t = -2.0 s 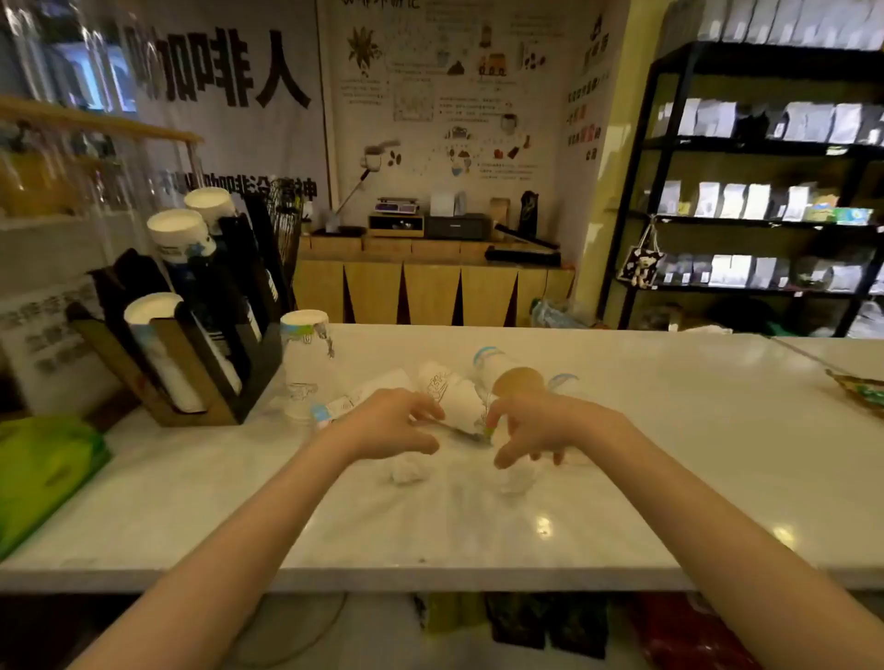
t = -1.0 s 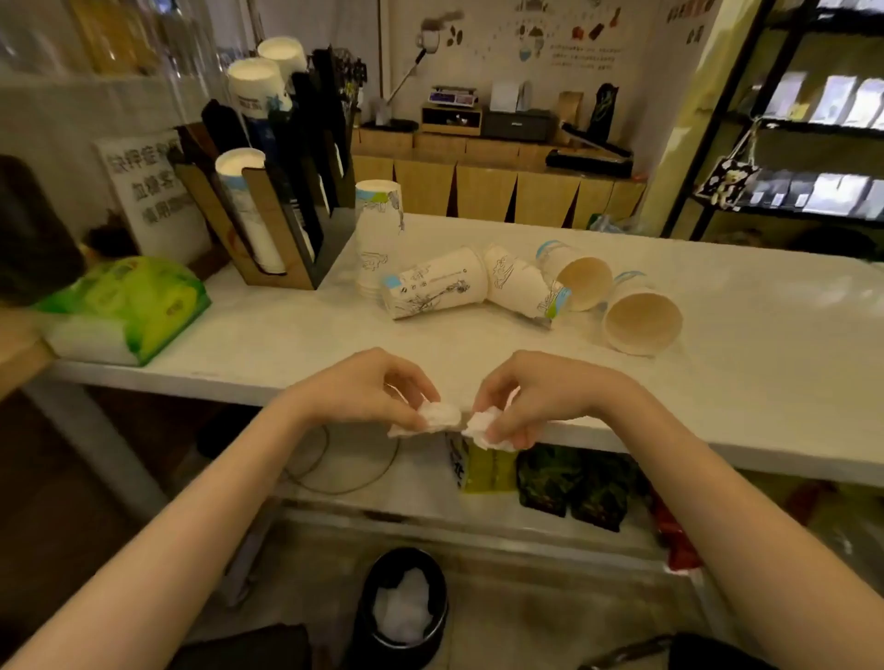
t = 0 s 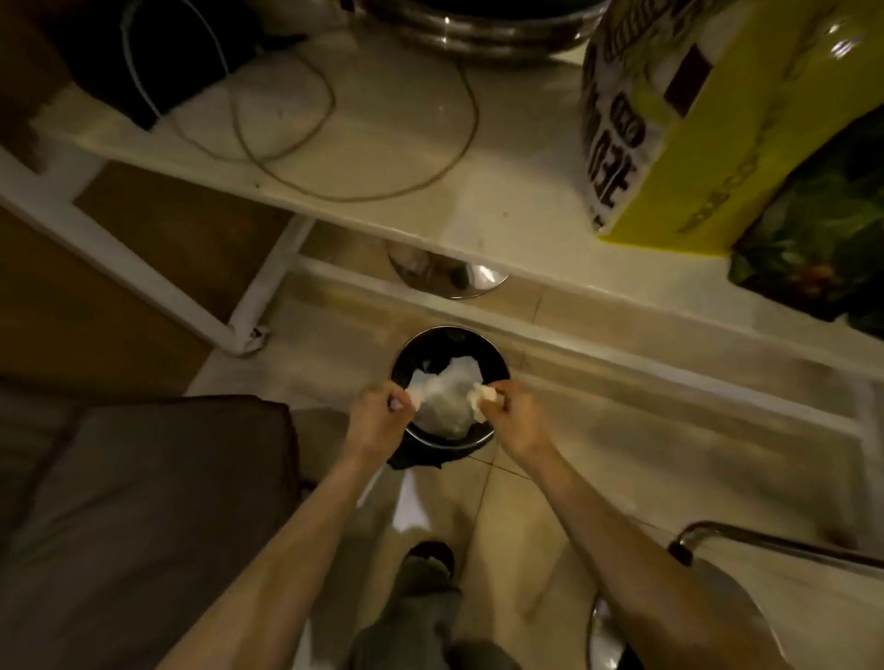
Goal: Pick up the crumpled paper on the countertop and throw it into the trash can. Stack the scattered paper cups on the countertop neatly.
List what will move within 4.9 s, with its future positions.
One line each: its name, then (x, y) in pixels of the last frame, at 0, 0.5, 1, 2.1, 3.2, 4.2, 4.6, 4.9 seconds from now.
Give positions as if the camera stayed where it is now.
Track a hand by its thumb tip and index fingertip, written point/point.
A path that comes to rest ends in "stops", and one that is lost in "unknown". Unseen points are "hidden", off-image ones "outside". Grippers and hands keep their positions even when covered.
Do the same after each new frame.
left hand: (407, 404)/(406, 408) (428, 409)/(427, 410) (456, 405)/(444, 358) unknown
right hand: (478, 402)/(484, 393) (479, 404)/(488, 396) (508, 398)/(507, 371) unknown

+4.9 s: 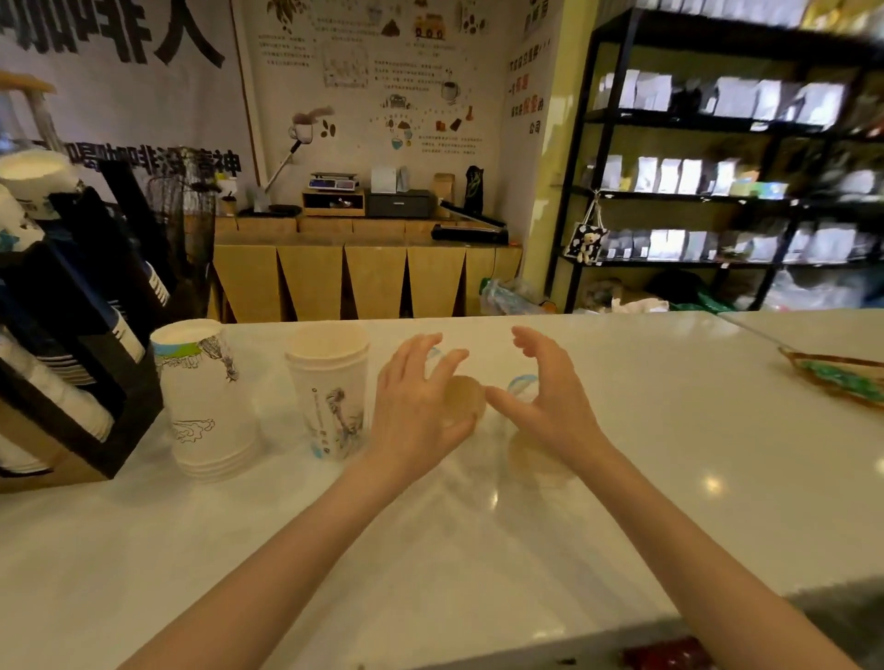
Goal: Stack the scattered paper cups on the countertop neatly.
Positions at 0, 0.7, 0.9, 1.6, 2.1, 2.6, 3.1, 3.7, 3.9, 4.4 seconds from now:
printed white paper cup: (331, 401) (331, 401) (331, 401) (331, 401) (331, 401) (331, 401) (331, 401) (331, 401) (332, 394) (325, 359)
printed white paper cup: (457, 392) (451, 384) (449, 384) (399, 241) (313, 293) (323, 310) hidden hidden hidden hidden
printed white paper cup: (536, 428) (544, 417) (549, 411) (520, 244) (411, 195) (363, 169) (331, 290) (325, 330) hidden hidden
left hand: (476, 407)/(464, 348) (493, 432)/(478, 373) (485, 424)/(470, 371) (425, 273)/(368, 171) (339, 305)/(300, 208) (357, 287)/(315, 206) (367, 342)/(309, 259) (357, 369)/(287, 290) (355, 378)/(310, 293) (305, 333)/(291, 285)
right hand: (480, 386)/(508, 327) (514, 456)/(556, 399) (521, 444)/(564, 381) (533, 246)/(589, 226) (459, 185)/(468, 176) (385, 119)/(387, 84) (300, 265)/(304, 228) (303, 353)/(321, 282) (338, 387)/(352, 317) (331, 413)/(346, 352)

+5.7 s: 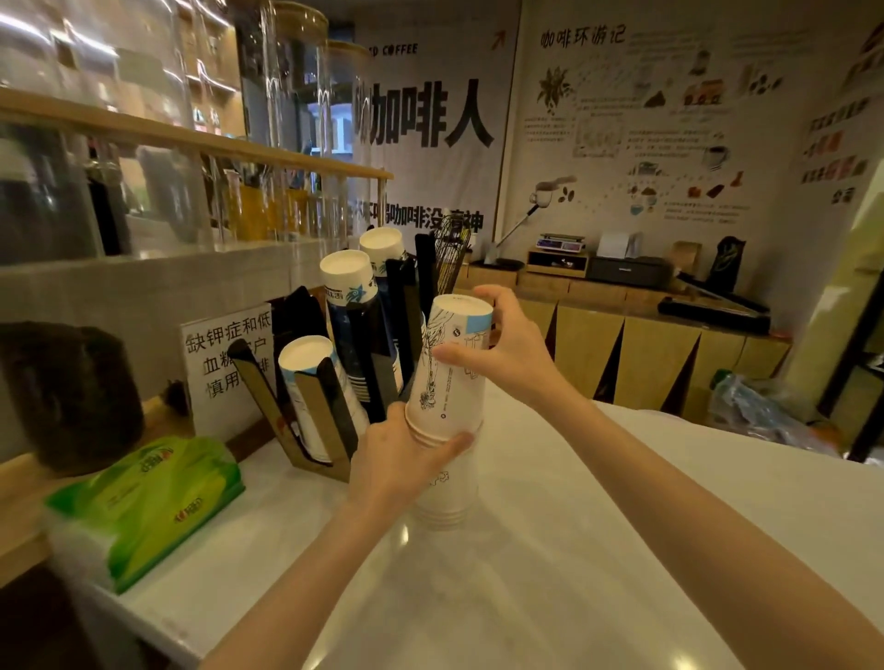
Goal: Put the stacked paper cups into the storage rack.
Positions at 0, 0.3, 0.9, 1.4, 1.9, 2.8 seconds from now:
printed white paper cup: (450, 366) (447, 413) (448, 418) (448, 410) (403, 238) (241, 239)
stack of green-banded paper cups: (446, 486) (446, 486) (459, 507) (470, 525) (405, 389) (210, 342)
left hand: (472, 434)/(418, 410) (469, 477)/(416, 454) (477, 509)/(421, 428) (471, 500)/(426, 432) (421, 339)/(373, 273) (271, 325)/(267, 263)
right hand: (434, 348)/(469, 288) (423, 399)/(459, 340) (479, 416)/(468, 419) (471, 450)/(462, 432) (433, 311)/(430, 293) (288, 295)/(308, 269)

